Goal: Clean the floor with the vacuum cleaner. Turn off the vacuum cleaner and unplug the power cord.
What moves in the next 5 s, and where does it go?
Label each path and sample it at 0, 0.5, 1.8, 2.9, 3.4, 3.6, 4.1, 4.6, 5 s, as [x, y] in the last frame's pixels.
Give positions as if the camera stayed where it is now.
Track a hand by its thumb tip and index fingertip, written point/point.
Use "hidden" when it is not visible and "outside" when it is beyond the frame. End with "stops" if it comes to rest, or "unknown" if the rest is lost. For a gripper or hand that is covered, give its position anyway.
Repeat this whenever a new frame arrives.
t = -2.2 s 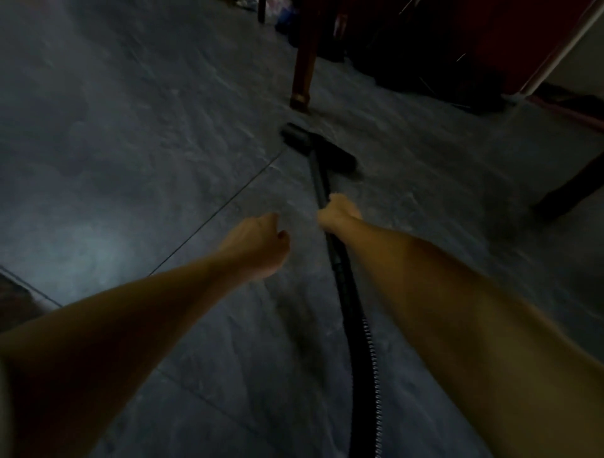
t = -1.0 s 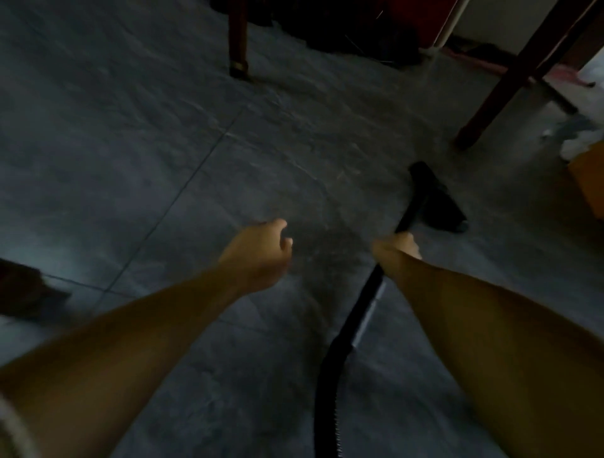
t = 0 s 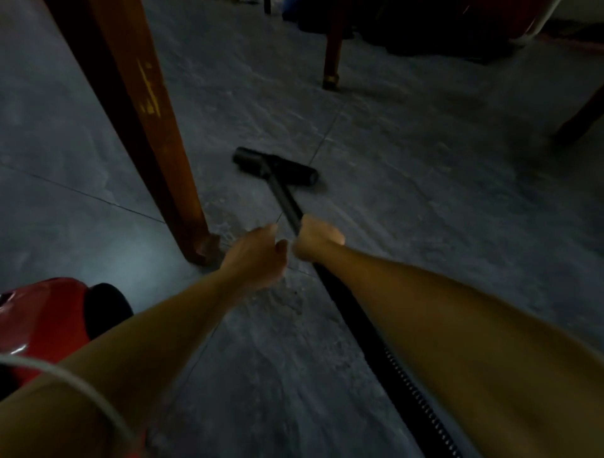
black vacuum wand with floor nozzle and hose: [288, 205] [325, 232] [441, 272] [441, 247] [362, 275] [333, 282] [357, 364] [182, 291] [184, 295]
left hand: [284, 236]/[274, 226] [295, 264]/[291, 250] [476, 258]/[482, 248] [376, 242]/[364, 225] [268, 306]/[269, 284] [153, 363]/[169, 336] unknown
right hand: [298, 238]/[307, 225] [339, 274]/[353, 247] [467, 333]/[491, 299] [428, 273]/[448, 273] [338, 325]/[355, 316] [321, 349]/[350, 332] outside [66, 380]/[116, 313] [139, 312]/[161, 286]

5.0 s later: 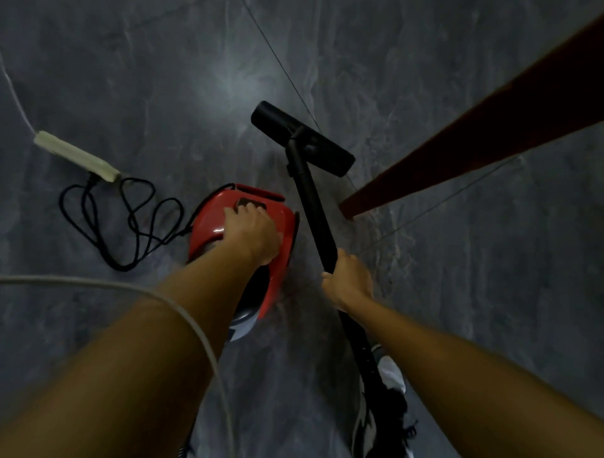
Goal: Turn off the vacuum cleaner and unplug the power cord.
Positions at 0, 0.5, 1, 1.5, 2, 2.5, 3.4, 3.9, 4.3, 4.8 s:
black vacuum wand with floor nozzle and hose: [315, 215] [306, 212] [311, 203] [311, 204] [321, 201] stops
black power cord with plug: [123, 222] [123, 222] [123, 222] [123, 222] [123, 222] [123, 222] [123, 222] [117, 233] [127, 233] [132, 226]
cream power strip: [76, 156] [76, 156] [76, 156] [76, 156] [76, 156] [76, 156] [76, 156] [71, 156] [95, 155] [91, 147]
left hand: [278, 232]/[254, 209] [285, 228]/[261, 214] [274, 234]/[261, 217] [156, 269]/[150, 257] unknown
right hand: [324, 270]/[336, 253] [319, 262]/[329, 247] [318, 254]/[330, 238] [270, 268]/[276, 237] outside unknown

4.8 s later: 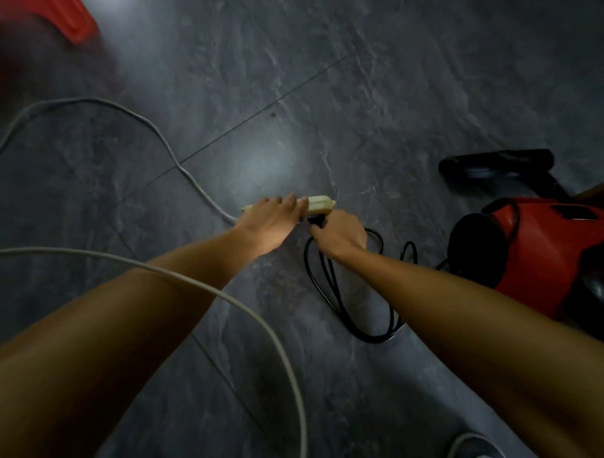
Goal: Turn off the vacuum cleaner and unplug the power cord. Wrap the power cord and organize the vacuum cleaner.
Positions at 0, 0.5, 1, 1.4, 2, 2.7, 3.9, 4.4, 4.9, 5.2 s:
black power cord with plug: [354, 288] [351, 276] [347, 274] [356, 259] hidden hidden hidden hidden hidden hidden
cream power strip: [290, 208] [283, 201] [280, 198] [270, 193] [292, 187] stops
left hand: [282, 222]/[303, 192] [284, 217]/[302, 181] [279, 202]/[293, 173] [280, 205]/[280, 163] unknown
right hand: [313, 223]/[324, 230] [310, 210]/[318, 220] [316, 207]/[321, 215] [318, 184]/[326, 202] unknown

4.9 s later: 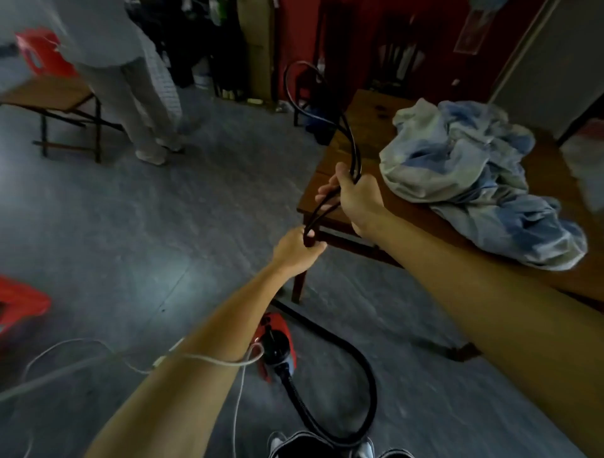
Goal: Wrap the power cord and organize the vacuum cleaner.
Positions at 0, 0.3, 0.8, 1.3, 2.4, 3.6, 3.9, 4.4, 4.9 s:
black power cord with plug: [349, 178] [369, 184] [332, 217] [332, 218] [327, 189] [253, 256] [263, 240] [269, 245] [308, 268]
left hand: [326, 240]/[313, 232] [315, 232]/[309, 246] [325, 216]/[299, 220] [335, 209]/[336, 205] [293, 233]/[287, 249] [259, 232]/[262, 232] [221, 200]/[229, 207] [271, 264]/[266, 245] [293, 279]/[293, 288]
right hand: [341, 164]/[330, 184] [399, 148]/[385, 162] [352, 209]/[354, 207] [305, 249]/[298, 213] [353, 145]/[337, 143] [236, 260]/[238, 254] [254, 232]/[252, 232] [269, 223]/[262, 225] [310, 250]/[305, 256]

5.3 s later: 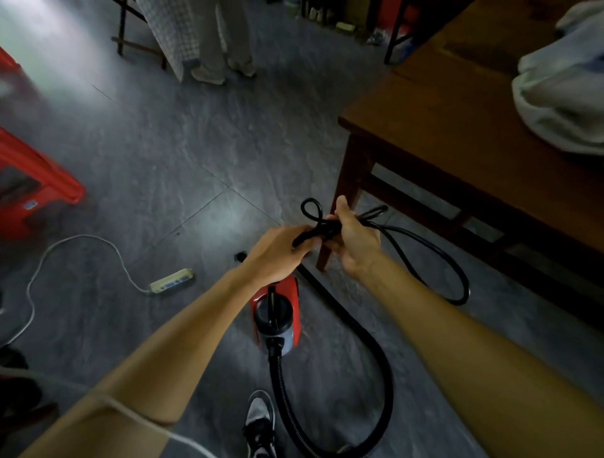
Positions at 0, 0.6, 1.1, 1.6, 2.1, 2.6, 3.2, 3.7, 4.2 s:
black power cord with plug: [330, 228] [353, 226] [355, 223] [335, 225] [323, 234] [300, 229] [293, 231] [305, 257] [312, 284]
left hand: [318, 236]/[317, 240] [303, 238]/[294, 254] [353, 248]/[340, 212] [313, 230]/[306, 241] [319, 236]/[328, 216] [307, 212]/[315, 200] [284, 248]/[262, 215] [290, 261]/[282, 268] [307, 284]/[305, 276]
right hand: [334, 202]/[329, 218] [367, 193]/[362, 205] [366, 192]/[358, 204] [379, 243]/[345, 276] [308, 249]/[311, 237] [276, 245]/[279, 236] [291, 209]/[287, 204] [317, 238]/[311, 240] [308, 286]/[305, 274]

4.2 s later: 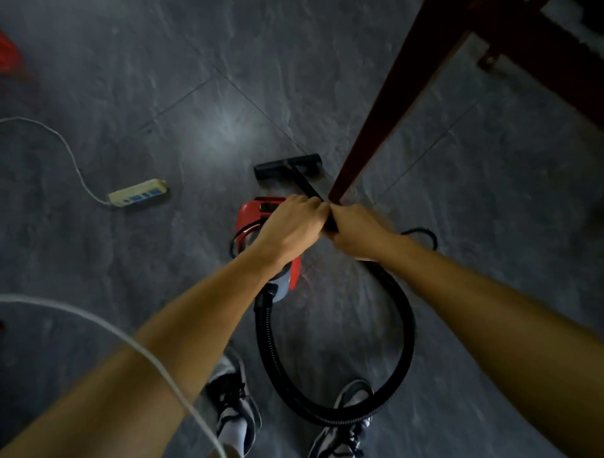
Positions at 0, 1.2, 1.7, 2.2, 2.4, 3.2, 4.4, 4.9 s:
black vacuum wand with floor nozzle and hose: [313, 194] [313, 194] [313, 194] [313, 194] [313, 194] [313, 194] [307, 225] [309, 215]
red canister vacuum cleaner: [269, 247] [269, 247] [269, 247] [269, 247] [269, 247] [269, 247] [254, 258] [254, 256]
black power cord with plug: [329, 223] [271, 236] [270, 241] [271, 243] [271, 246] [258, 243] [268, 248] [272, 245]
left hand: [322, 222]/[321, 209] [264, 210]/[265, 218] [248, 228]/[252, 226] [256, 243]/[252, 235] [256, 247]/[246, 244] [239, 243]/[235, 235] [249, 235]/[234, 239] [252, 237]/[242, 243]
right hand: [323, 226]/[320, 206] [274, 237]/[275, 218] [262, 251]/[260, 231] [267, 249]/[270, 232] [275, 246]/[290, 242] [261, 241]/[267, 230] [322, 228]/[328, 218] [324, 216]/[330, 209]

